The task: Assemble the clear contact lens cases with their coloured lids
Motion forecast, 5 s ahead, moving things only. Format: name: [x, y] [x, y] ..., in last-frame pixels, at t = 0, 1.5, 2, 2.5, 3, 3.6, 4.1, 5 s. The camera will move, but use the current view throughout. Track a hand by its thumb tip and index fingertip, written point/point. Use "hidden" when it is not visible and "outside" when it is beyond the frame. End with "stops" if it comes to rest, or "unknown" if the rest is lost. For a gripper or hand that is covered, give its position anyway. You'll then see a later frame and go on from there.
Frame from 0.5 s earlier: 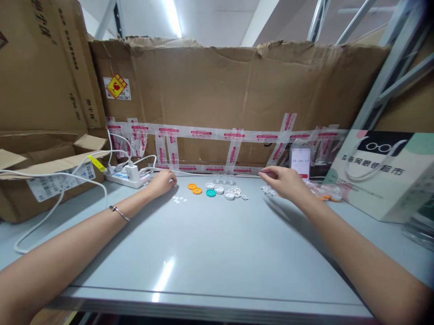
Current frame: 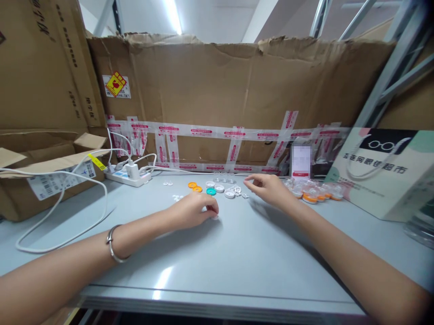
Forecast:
orange lid: [197, 190] [197, 190] [197, 190] [195, 190] [212, 215] [209, 218] [210, 216] [211, 213]
left hand: [215, 212]/[217, 217] [152, 210]/[154, 207] [152, 207]/[153, 208] [150, 203]/[152, 207] [152, 201]/[154, 204] [153, 201]/[154, 204] [160, 199]/[161, 201] [212, 211]/[214, 212]
right hand: [245, 182]/[245, 185] [235, 194]/[234, 196] [217, 193]/[215, 195] [197, 190]/[197, 191] [227, 214]/[219, 220] [218, 222]/[215, 220] [214, 221]/[211, 210] [215, 217]/[215, 199]

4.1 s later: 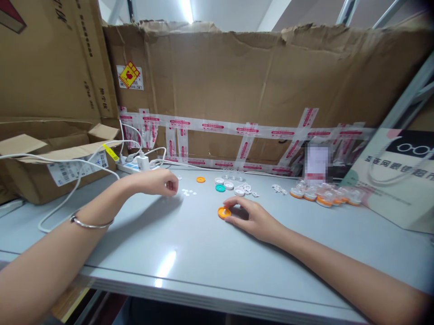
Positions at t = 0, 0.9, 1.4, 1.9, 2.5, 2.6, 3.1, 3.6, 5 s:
left hand: [174, 192]/[174, 195] [227, 208]/[228, 209] [225, 205]/[226, 206] [218, 213]/[226, 211] [219, 212]/[229, 212] [219, 212]/[228, 212] [217, 213]/[228, 214] [204, 185]/[209, 186] [221, 208]/[222, 211]
right hand: [228, 218]/[225, 207] [230, 214]/[229, 196] [230, 214]/[229, 199] [231, 213]/[227, 210] [231, 213]/[224, 209] [231, 213]/[223, 210] [230, 214]/[222, 214] [232, 212]/[226, 210] [229, 216]/[224, 199]

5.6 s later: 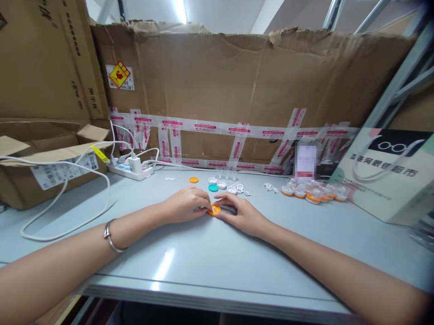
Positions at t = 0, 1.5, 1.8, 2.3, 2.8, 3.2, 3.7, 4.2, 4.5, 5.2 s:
white round case cap housing: [232, 190] [232, 190] [232, 190] [232, 190] [232, 190] [232, 190] [232, 190] [232, 190] [234, 190] [222, 199]
small white gear: hidden [183, 192] [203, 191] [219, 199] [217, 210] [216, 211] [217, 212] stops
left hand: [206, 209]/[212, 213] [179, 195]/[181, 197] [202, 193]/[204, 194] [218, 204]/[217, 198] [216, 216]/[217, 209] [216, 216]/[216, 209] [216, 217]/[216, 209] [215, 218]/[216, 209] [217, 221]/[217, 209] [212, 207]/[214, 198]
right hand: [217, 215]/[214, 199] [222, 205]/[217, 199] [225, 199]/[220, 194] [225, 202]/[220, 202] [221, 211]/[218, 213] [222, 212]/[216, 214] [225, 215]/[217, 216] [239, 191]/[234, 189] [236, 195]/[234, 195] [225, 197]/[225, 197]

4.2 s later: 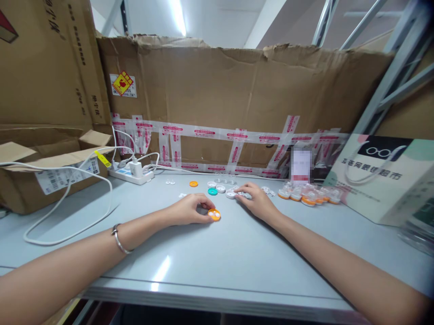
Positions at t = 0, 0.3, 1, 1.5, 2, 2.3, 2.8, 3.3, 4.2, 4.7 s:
white round case cap housing: [231, 193] [233, 194] [223, 202] [218, 206] [215, 209] [215, 210] stops
left hand: [216, 220]/[216, 212] [217, 223]/[218, 212] [213, 210]/[214, 201] [220, 222]/[213, 211] [220, 220]/[213, 212] [220, 222]/[214, 212] [218, 221]/[214, 212] [218, 221]/[213, 213] [218, 225]/[219, 207] [219, 219]/[217, 210]
right hand: [238, 195]/[233, 193] [235, 198]/[233, 199] [225, 200]/[225, 200] [219, 203]/[217, 211] [216, 207]/[214, 210] [215, 210]/[214, 211] [213, 215]/[212, 210] [215, 219]/[213, 211] [219, 209]/[215, 210] [219, 221]/[219, 200]

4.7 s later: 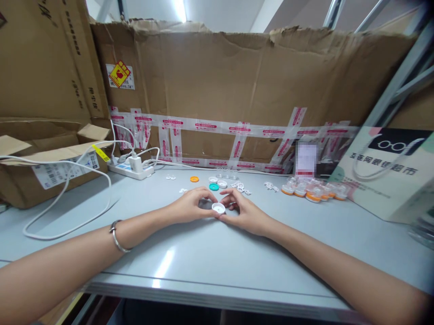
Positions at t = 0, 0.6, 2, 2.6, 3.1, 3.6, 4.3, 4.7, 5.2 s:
white lens basket holder: [269, 186] [269, 186] [244, 189] [218, 190] [200, 169] [203, 174] [216, 184] [215, 187] [215, 188]
small white basket cover: hidden hidden hidden hidden [247, 190] [241, 188] [222, 185] [218, 187] [217, 190]
left hand: [220, 215]/[218, 205] [219, 217]/[220, 207] [215, 199]/[221, 191] [216, 195]/[219, 197] [203, 176]/[203, 180] [206, 180]/[206, 185] [217, 191]/[217, 192] [214, 192]/[218, 194] [212, 193]/[219, 194]
right hand: [220, 217]/[220, 195] [233, 196]/[233, 185] [241, 183]/[241, 182] [215, 177]/[219, 183] [246, 185]/[248, 186] [240, 185]/[239, 188] [226, 183]/[223, 185] [218, 187]/[214, 180] [217, 192]/[212, 180]

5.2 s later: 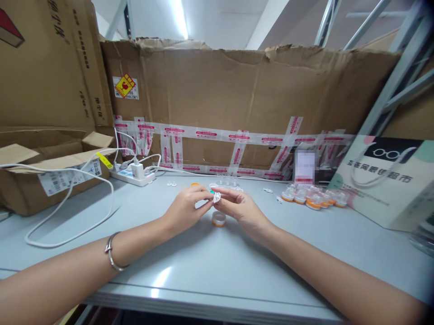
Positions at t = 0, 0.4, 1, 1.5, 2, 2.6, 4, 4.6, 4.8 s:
white lens basket holder: [216, 197] [214, 191] [216, 198] [214, 197] [216, 194] [216, 193] [260, 175] [250, 188] [246, 191]
small white basket cover: [218, 198] [218, 193] [217, 198] [216, 196] [218, 193] [218, 193] [263, 174] [254, 190] [249, 193]
left hand: [213, 201]/[220, 202] [214, 198]/[216, 200] [214, 203]/[212, 207] [214, 204]/[211, 209] [216, 194]/[217, 200] [217, 195]/[216, 202] [250, 175]/[254, 181] [253, 183]/[253, 176] [248, 189]/[252, 181]
right hand: [217, 200]/[212, 189] [221, 194]/[218, 187] [217, 200]/[214, 189] [214, 198]/[209, 189] [218, 192]/[212, 188] [218, 194]/[212, 191] [289, 167]/[268, 166] [259, 183]/[249, 182] [252, 186]/[245, 186]

